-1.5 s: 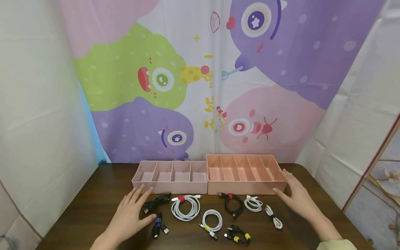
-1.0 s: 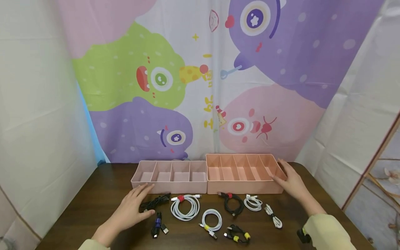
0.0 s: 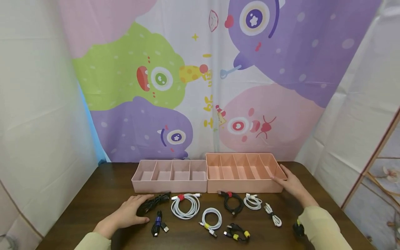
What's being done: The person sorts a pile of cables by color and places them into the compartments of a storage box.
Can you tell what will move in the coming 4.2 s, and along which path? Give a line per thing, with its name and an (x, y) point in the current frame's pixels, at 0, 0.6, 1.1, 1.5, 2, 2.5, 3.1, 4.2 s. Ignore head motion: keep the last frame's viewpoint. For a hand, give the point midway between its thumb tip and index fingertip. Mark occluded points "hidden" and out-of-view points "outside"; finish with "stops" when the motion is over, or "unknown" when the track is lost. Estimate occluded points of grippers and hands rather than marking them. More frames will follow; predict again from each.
plain black bundled cable: (155, 201) (156, 200) (156, 200) (156, 200) (157, 199) (157, 196) (152, 192) (150, 180)
left hand: (153, 202) (152, 203) (148, 203) (148, 205) (148, 202) (151, 194) (150, 188) (151, 176)

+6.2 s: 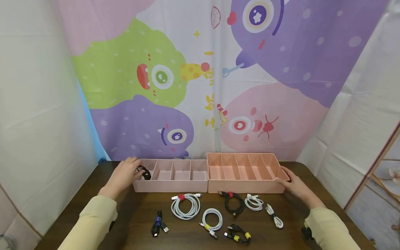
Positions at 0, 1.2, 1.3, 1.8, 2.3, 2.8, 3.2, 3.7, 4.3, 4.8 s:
left hand: (144, 167) (141, 171) (141, 172) (140, 175) (142, 173) (147, 173) (149, 176) (152, 184) (156, 195) (158, 200)

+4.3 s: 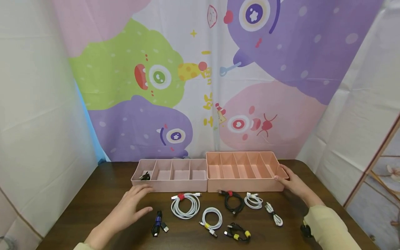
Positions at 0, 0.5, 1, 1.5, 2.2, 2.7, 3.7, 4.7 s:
left hand: (155, 195) (158, 200) (159, 206) (160, 210) (158, 211) (157, 213) (159, 214) (162, 212)

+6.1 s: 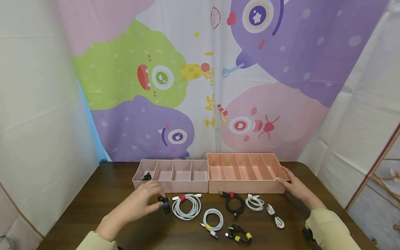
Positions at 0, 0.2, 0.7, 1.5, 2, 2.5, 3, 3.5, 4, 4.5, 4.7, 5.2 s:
black cable with purple tie: (163, 203) (163, 200) (163, 192) (160, 176) (158, 172) (157, 168) (160, 170) (163, 173) (161, 176) hidden hidden hidden
left hand: (164, 196) (164, 194) (163, 186) (161, 172) (159, 167) (158, 164) (161, 165) (163, 170) stops

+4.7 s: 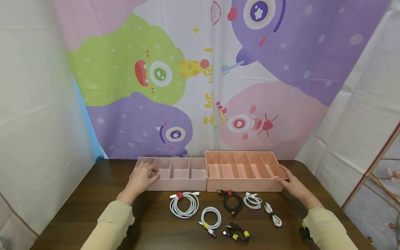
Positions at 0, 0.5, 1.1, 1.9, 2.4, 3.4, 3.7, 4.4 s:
left hand: (159, 172) (160, 170) (164, 170) (175, 172) (183, 176) (207, 188) (213, 194) (220, 206)

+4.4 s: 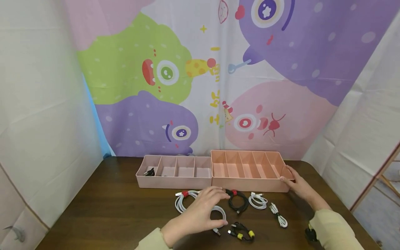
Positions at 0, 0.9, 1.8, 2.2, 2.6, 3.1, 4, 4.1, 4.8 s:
left hand: (225, 205) (233, 218) (235, 226) (234, 227) (234, 228) (232, 226) (234, 225) (234, 225) (234, 221)

